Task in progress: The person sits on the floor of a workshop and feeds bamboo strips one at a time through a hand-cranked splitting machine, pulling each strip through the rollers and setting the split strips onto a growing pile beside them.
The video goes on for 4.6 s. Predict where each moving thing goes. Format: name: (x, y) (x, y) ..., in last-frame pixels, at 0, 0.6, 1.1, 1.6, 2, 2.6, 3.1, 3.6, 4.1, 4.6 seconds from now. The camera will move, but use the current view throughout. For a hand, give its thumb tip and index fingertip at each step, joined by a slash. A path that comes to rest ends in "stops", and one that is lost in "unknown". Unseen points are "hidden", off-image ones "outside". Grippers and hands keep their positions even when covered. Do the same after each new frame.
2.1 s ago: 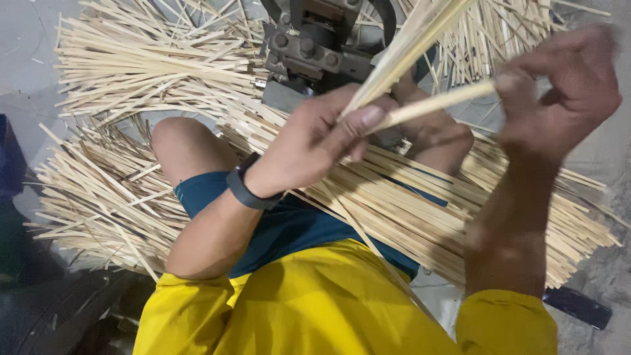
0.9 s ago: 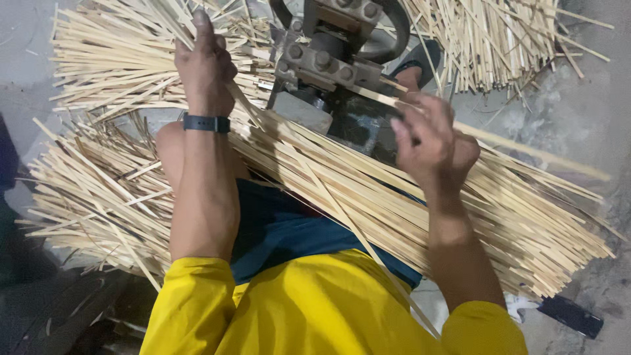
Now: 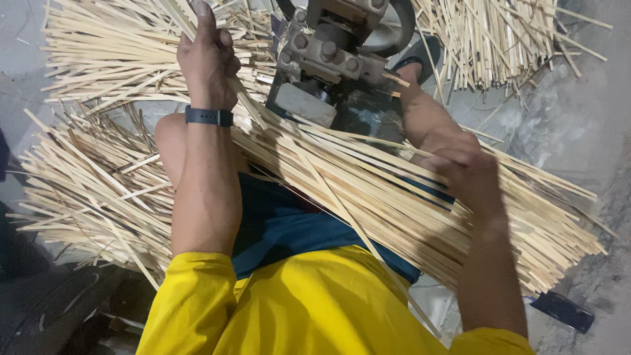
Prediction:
handful of split bamboo strips: (205, 53) (208, 56) (266, 76) (141, 124) (103, 80) (176, 47) (210, 52) (206, 59) (214, 57) (222, 56)
bamboo strip: (444, 158) (452, 154) (451, 165) (357, 53) hidden hidden hidden hidden hidden hidden
bamboo strip: hidden hidden hidden hidden (424, 172) (498, 150) (504, 146) hidden hidden hidden
bamboo strip: hidden hidden hidden hidden hidden hidden hidden (422, 167) (491, 145) hidden
left hand: (200, 5)/(208, 27) (205, 9)/(212, 27) (278, 80)/(303, 74) (114, 81)/(166, 96) (49, 44)/(79, 40) outside/(166, 10) (203, 6)/(214, 26) (199, 19)/(208, 31) (216, 12)/(223, 34) (214, 12)/(236, 18)
right hand: (425, 156)/(431, 158) (440, 149)/(447, 154) (473, 150)/(491, 155) (530, 111)/(508, 122) (406, 161)/(407, 156) (481, 148)/(486, 143) (463, 128)/(469, 130) (391, 161)/(398, 161) (417, 119)/(428, 111) (383, 158)/(383, 154)

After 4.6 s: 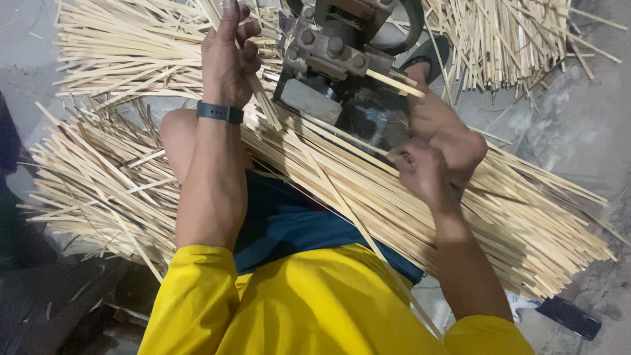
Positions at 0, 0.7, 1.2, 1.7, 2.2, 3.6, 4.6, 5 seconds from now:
handful of split bamboo strips: (232, 49) (222, 47) (225, 47) (224, 47) (224, 52) (198, 42) (209, 48) (220, 54)
bamboo strip: (419, 168) (494, 140) hidden hidden hidden hidden hidden hidden
bamboo strip: hidden (428, 159) (429, 157) (501, 135) (445, 113) hidden hidden hidden
bamboo strip: hidden hidden hidden hidden hidden hidden (519, 145) (460, 120)
left hand: (225, 5)/(247, 12) (220, 1)/(234, 14) (226, 2)/(235, 16) (228, 4)/(234, 21) (236, 15)/(249, 32) outside/(206, 10) (205, 7)/(216, 12) (229, 7)/(231, 31)
right hand: (390, 154)/(390, 149) (498, 133)/(494, 140) (392, 140)/(397, 133) (479, 127)/(481, 120) (381, 118)/(380, 107) (435, 113)/(438, 103) (520, 149)/(524, 148) (414, 117)/(417, 101)

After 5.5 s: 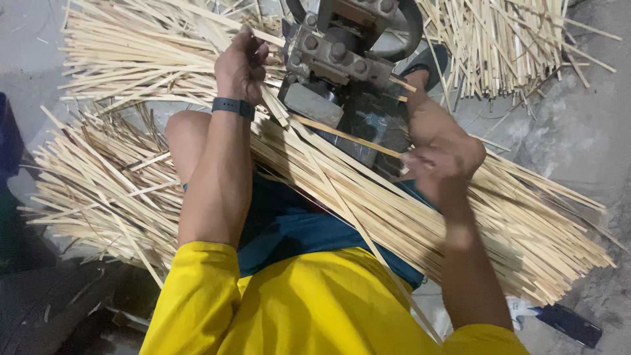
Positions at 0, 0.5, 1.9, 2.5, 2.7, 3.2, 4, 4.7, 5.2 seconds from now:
handful of split bamboo strips: (235, 59) (205, 54) (200, 51) (211, 48) (211, 50) (213, 52) (218, 51) stops
brownish bamboo strip: (419, 161) (500, 146) hidden hidden hidden hidden hidden hidden hidden
bamboo strip: hidden hidden (424, 170) (500, 142) (437, 108) hidden hidden hidden hidden
bamboo strip: hidden hidden hidden (400, 166) (400, 166) (493, 155) hidden hidden hidden
bamboo strip: hidden hidden hidden hidden hidden hidden (400, 189) (441, 160) (498, 146)
left hand: (243, 23)/(251, 34) (183, 9)/(202, 11) (170, 5)/outside (188, 4)/(213, 8) (192, 4)/(216, 8) (201, 9)/(221, 16) (213, 4)/(226, 19) (218, 5)/(222, 34) (220, 4)/(226, 34)
right hand: (410, 159)/(411, 158) (488, 135)/(493, 141) (405, 163)/(409, 162) (468, 118)/(471, 129) (409, 129)/(413, 129) (481, 150)/(482, 155) (372, 178)/(374, 176) (427, 162)/(428, 168) (474, 132)/(479, 136)

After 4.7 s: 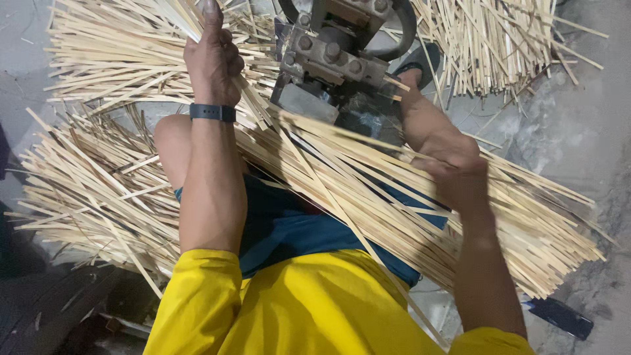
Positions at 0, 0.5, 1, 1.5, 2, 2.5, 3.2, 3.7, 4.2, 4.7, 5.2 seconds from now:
bamboo strip: (434, 160) (490, 145) hidden hidden hidden hidden hidden hidden hidden hidden hidden
bamboo strip: hidden hidden (409, 163) (474, 155) (458, 125) hidden hidden hidden hidden hidden hidden
bamboo strip: hidden hidden hidden (440, 171) (408, 175) (470, 162) (433, 108) hidden hidden hidden hidden
bamboo strip: hidden hidden hidden hidden hidden hidden hidden (432, 162) (492, 143) hidden hidden
bamboo strip: hidden hidden hidden hidden hidden hidden hidden hidden hidden (421, 161) (495, 142)
left hand: (210, 6)/(214, 35) (212, 6)/(219, 36) (211, 7)/(218, 34) (211, 6)/(217, 41) (220, 5)/(228, 25) (216, 5)/(228, 30) (213, 1)/(223, 29) (218, 4)/(227, 31) (216, 3)/(224, 31) outside/(227, 25) outside/(228, 25)
right hand: (420, 161)/(422, 168) (466, 131)/(471, 135) (387, 151)/(389, 150) (470, 150)/(476, 152) (418, 132)/(416, 125) (454, 159)/(452, 160) (383, 136)/(384, 130) (412, 155)/(417, 158) (458, 131)/(463, 128) (393, 150)/(393, 151) (460, 133)/(472, 127)

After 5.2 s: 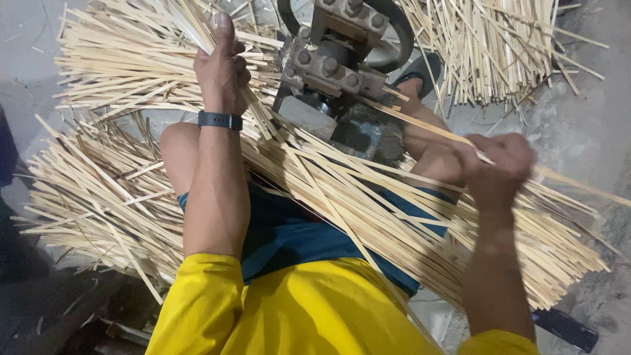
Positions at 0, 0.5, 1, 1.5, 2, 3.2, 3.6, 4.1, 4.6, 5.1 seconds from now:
handful of split bamboo strips: (221, 63) (217, 62) (217, 54) (209, 58) (199, 55) (154, 47) (210, 38) (151, 28) (142, 35) (131, 44)
bamboo strip: (493, 155) (383, 103) hidden hidden hidden hidden hidden hidden hidden hidden
brownish bamboo strip: hidden hidden (438, 168) (478, 151) hidden hidden hidden hidden hidden hidden
bamboo strip: hidden hidden hidden hidden hidden (408, 183) (405, 176) (402, 177) (489, 170) (452, 134)
left hand: (224, 17)/(230, 41) (214, 18)/(224, 34) (212, 10)/(229, 18) (193, 14)/(216, 21) (208, 13)/(201, 13) (170, 11)/(167, 7) (241, 0)/(243, 12) outside unknown
right hand: (458, 145)/(470, 140) (402, 153)/(416, 157) (427, 167)/(430, 166) (444, 137)/(447, 134) (409, 160)/(417, 161) (399, 179)/(402, 176) (398, 173)/(398, 169) (396, 176)/(397, 171) (484, 173)/(491, 169) (409, 127)/(409, 115)

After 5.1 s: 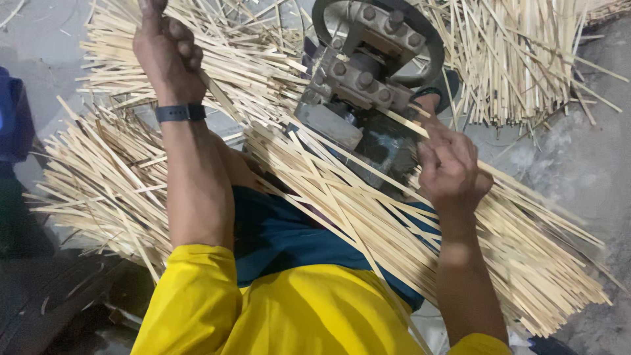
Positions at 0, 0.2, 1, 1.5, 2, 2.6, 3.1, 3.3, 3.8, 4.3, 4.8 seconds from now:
handful of split bamboo strips: (168, 44) (160, 44) (199, 51) (200, 55) (204, 54) (208, 58) (208, 62) (209, 60) (219, 60) (226, 74) (276, 127)
large bundle of long bamboo strips: (380, 227) (380, 227) (380, 227) (380, 227) (380, 227) (375, 224) (380, 206) (384, 211) stops
bamboo strip: (406, 190) (407, 190) (504, 179) hidden hidden hidden hidden hidden hidden hidden hidden
bamboo strip: hidden hidden hidden (418, 215) (501, 183) hidden hidden hidden hidden hidden hidden
bamboo strip: hidden hidden hidden hidden hidden hidden (415, 197) (424, 200) (503, 187) (522, 183) (473, 135)
left hand: (144, 1)/(167, 4) (135, 2)/(157, 4) (187, 5)/(204, 14) (192, 10)/(206, 20) (197, 9)/(212, 20) (211, 16)/(212, 33) (209, 26)/(207, 39) (213, 23)/(212, 37) (222, 15)/(235, 28) (248, 32)/(269, 39) (310, 127)/(323, 135)
right hand: (430, 151)/(432, 139) (410, 160)/(418, 159) (489, 164)/(494, 171) (410, 197)/(413, 200) (464, 160)/(467, 159) (350, 240)/(368, 183) (392, 201)/(406, 186) (406, 194)/(414, 191) (499, 184)/(503, 185) (527, 184)/(527, 185) (553, 159)/(543, 152)

